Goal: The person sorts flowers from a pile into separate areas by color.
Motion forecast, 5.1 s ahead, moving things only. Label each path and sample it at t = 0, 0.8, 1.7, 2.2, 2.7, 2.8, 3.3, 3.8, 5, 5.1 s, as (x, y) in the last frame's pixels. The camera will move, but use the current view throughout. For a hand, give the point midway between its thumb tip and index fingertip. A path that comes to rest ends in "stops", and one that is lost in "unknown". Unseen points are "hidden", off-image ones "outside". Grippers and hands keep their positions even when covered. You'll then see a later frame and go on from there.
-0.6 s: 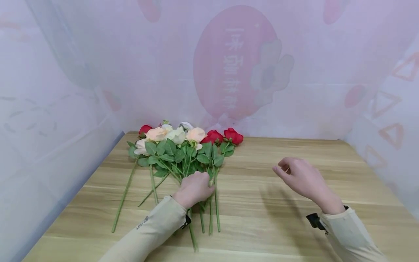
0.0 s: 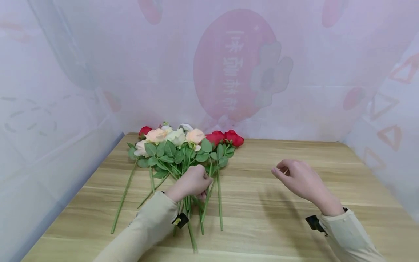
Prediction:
red rose: (212, 164) (233, 139) (250, 154) (260, 155) (314, 146) (325, 144) (346, 150) (347, 160) (345, 166) (345, 166)
left hand: (204, 185) (230, 172) (242, 191) (233, 187) (220, 178) (219, 178) (217, 179) (215, 182) (205, 187) (205, 187)
right hand: (267, 171) (250, 167) (239, 183) (250, 176) (305, 163) (315, 161) (343, 168) (346, 173) (306, 164) (295, 163)

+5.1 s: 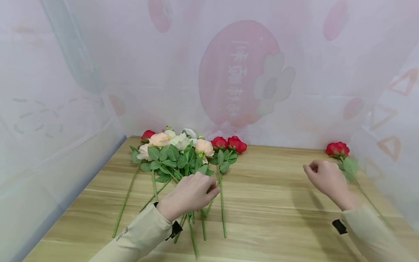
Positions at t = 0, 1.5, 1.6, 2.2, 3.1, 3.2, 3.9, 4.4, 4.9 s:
red rose: (220, 172) (220, 172) (220, 172) (220, 172) (226, 169) (228, 167) (244, 142) (252, 136) (260, 142)
left hand: (209, 192) (215, 191) (214, 192) (217, 200) (210, 193) (212, 192) (238, 183) (251, 185) (257, 190)
right hand: (300, 170) (271, 180) (271, 180) (267, 181) (267, 183) (266, 183) (261, 180) (259, 172) (254, 171)

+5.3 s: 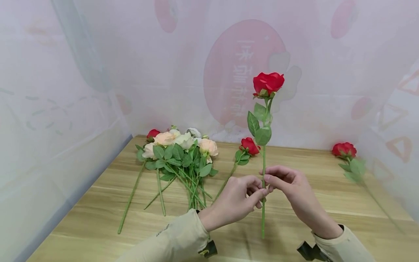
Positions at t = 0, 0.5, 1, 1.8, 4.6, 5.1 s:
red rose: (264, 143) (264, 145) (265, 144) (276, 142) hidden (364, 163)
left hand: (260, 193) (261, 195) (260, 195) (226, 189) (211, 189) (211, 189)
right hand: (258, 175) (256, 179) (256, 180) (274, 178) unknown

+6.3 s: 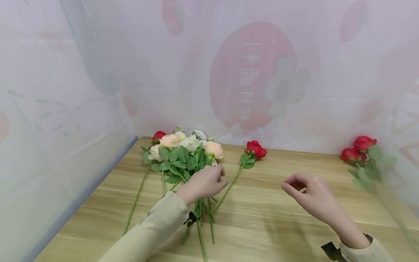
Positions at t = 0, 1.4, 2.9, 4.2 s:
red rose: (240, 171) (238, 169) (261, 144) (264, 149)
left hand: (221, 179) (224, 189) (258, 192) (258, 198)
right hand: (275, 185) (275, 188) (254, 177) (251, 182)

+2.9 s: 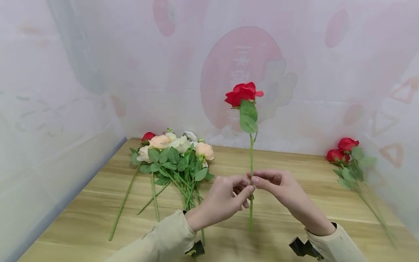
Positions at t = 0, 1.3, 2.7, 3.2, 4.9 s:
red rose: (251, 144) (254, 149) (289, 152) (335, 160) hidden
left hand: (248, 191) (249, 198) (207, 192) (200, 194) (190, 195)
right hand: (244, 177) (242, 182) (294, 181) (337, 180) unknown

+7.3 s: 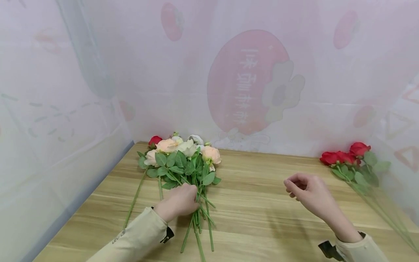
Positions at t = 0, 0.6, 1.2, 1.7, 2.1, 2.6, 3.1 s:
peach rose: (202, 183) (208, 182) (219, 160) (223, 162) (222, 162) (222, 164) (234, 169)
left hand: (189, 204) (192, 198) (215, 185) (223, 187) (225, 190) stops
right hand: (277, 183) (277, 184) (260, 193) (233, 217) (226, 225) (227, 225) (246, 222)

